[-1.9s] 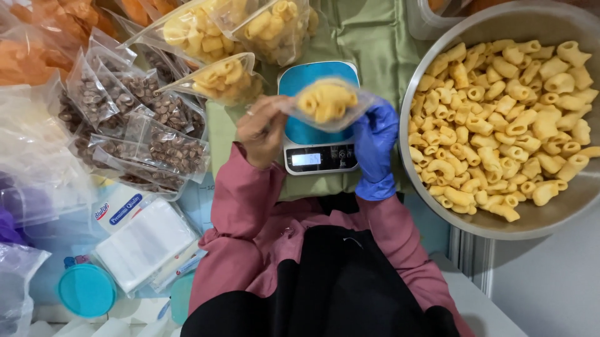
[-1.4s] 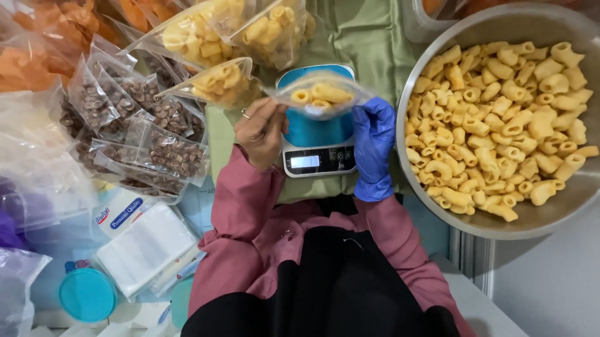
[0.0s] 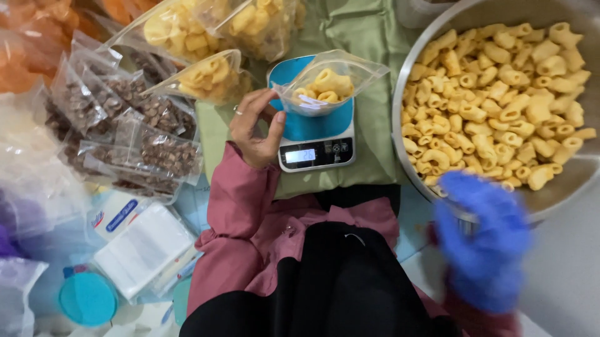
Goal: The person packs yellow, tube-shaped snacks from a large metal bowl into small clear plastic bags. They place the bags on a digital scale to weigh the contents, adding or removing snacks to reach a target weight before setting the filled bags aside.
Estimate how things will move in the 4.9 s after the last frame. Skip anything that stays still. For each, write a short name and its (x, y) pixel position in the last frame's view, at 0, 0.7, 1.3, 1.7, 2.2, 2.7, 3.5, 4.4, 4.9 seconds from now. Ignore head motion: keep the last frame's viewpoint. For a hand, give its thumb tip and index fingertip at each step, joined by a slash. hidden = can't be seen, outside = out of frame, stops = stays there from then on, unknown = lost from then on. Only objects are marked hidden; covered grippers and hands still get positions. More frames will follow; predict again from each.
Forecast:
small clear bag of yellow snacks: (324, 85) (331, 89) (326, 92) (325, 90) (325, 88) (328, 86) (300, 96) stops
handful of yellow tube snacks: hidden hidden hidden hidden hidden hidden hidden (362, 76) (334, 78)
left hand: (283, 114)/(275, 93) (288, 113)/(282, 95) (289, 113)/(283, 97) (287, 113)/(284, 98) (286, 113)/(282, 98) (282, 113)/(279, 96) (266, 144)/(263, 123) stops
right hand: (434, 210)/(440, 184) (457, 153)/(462, 142) (380, 83)/(372, 33) (451, 141)/(449, 99) (432, 169)/(417, 139) (446, 171)/(436, 152) (450, 164)/(440, 149) (378, 88)/(367, 62) (334, 93)/(323, 74)

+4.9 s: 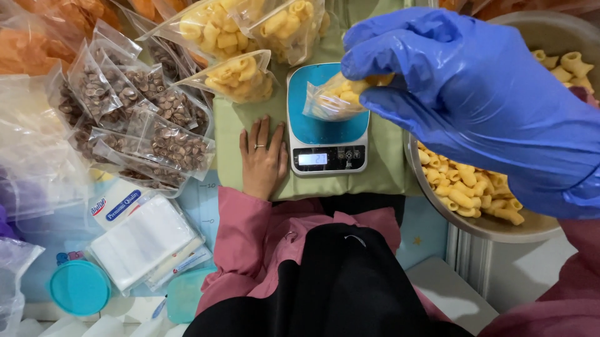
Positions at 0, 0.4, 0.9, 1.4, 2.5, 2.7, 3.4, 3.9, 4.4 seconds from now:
right hand: (370, 96)/(365, 76) (366, 96)/(360, 72) (376, 90)/(373, 68) (377, 96)/(373, 78) (381, 92)/(375, 80) (382, 89)/(376, 77) (390, 90)/(384, 79) (385, 96)/(385, 81) (457, 141)/(450, 129)

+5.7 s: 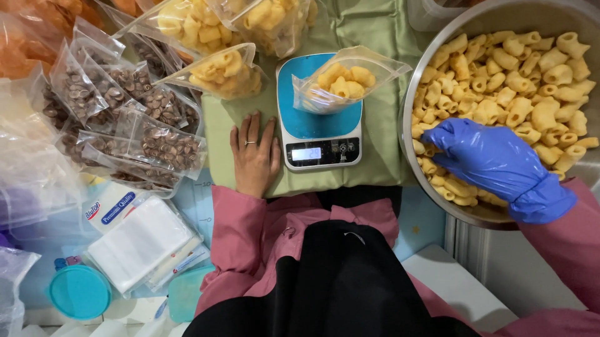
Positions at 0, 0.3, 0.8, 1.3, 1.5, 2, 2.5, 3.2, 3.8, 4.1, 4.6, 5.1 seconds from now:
small clear bag of yellow snacks: (341, 81) (341, 81) (341, 81) (341, 81) (341, 81) (341, 81) (341, 81) (341, 81) (341, 81) (341, 81) (356, 66) (348, 68)
yellow tube snack: hidden (421, 148) (440, 74) hidden hidden hidden hidden hidden hidden hidden hidden hidden
left hand: (276, 141)/(271, 118) (275, 140)/(270, 117) (275, 138)/(270, 116) (274, 138)/(269, 116) (274, 138)/(268, 116) (274, 138)/(270, 116) (274, 138)/(268, 115) (274, 138)/(268, 115) (274, 135)/(272, 116) (274, 139)/(270, 120) (339, 78)/(333, 34) (333, 47)/(331, 35)
right hand: (441, 157)/(429, 149) (437, 154)/(426, 153) (455, 92)/(448, 57) (419, 83)/(418, 45) (419, 83)/(417, 54) (376, 116)/(329, 77) (373, 113)/(341, 84) (372, 115)/(337, 83) (388, 103)/(364, 58) (390, 89)/(386, 16) (357, 84)/(355, 22) (355, 70)/(358, 16)

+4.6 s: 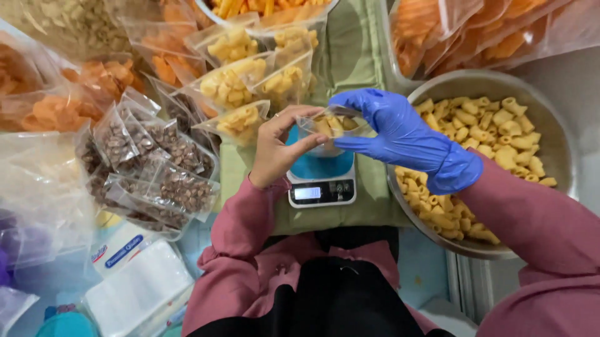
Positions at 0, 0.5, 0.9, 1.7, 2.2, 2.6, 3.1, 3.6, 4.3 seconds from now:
small clear bag of yellow snacks: (331, 128) (326, 129) (316, 132) (335, 126) (358, 133) (359, 136) (345, 125) (363, 107) (356, 115)
left hand: (326, 141)/(320, 113) (321, 121)/(320, 113) (315, 127)/(318, 114) (332, 94)/(337, 82) (350, 112)/(356, 94) (348, 115)/(351, 104) (334, 107)/(329, 101) (364, 146)/(348, 72) (358, 135)/(350, 105)
right hand: (337, 143)/(333, 106) (335, 134)/(335, 102) (342, 149)/(329, 132) (372, 131)/(366, 107) (388, 154)/(378, 136) (387, 142)/(382, 130) (379, 131)/(411, 73) (377, 130)/(380, 82) (351, 145)/(360, 113)

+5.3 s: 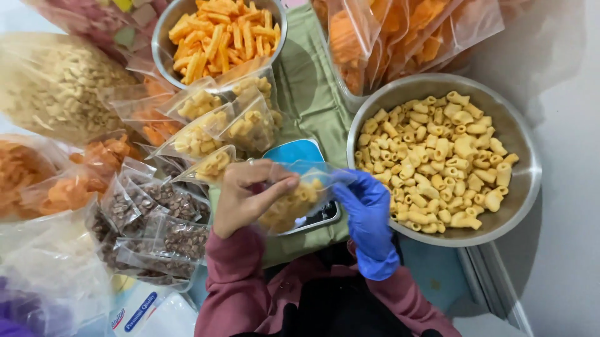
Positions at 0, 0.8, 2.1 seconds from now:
small clear bag of yellow snacks: (295, 198) (328, 193) (316, 199)
left hand: (299, 183)/(296, 186) (325, 195)/(329, 171) (321, 185)/(322, 183)
right hand: (332, 188)/(337, 177) (348, 181)/(347, 173) (325, 187)/(331, 183)

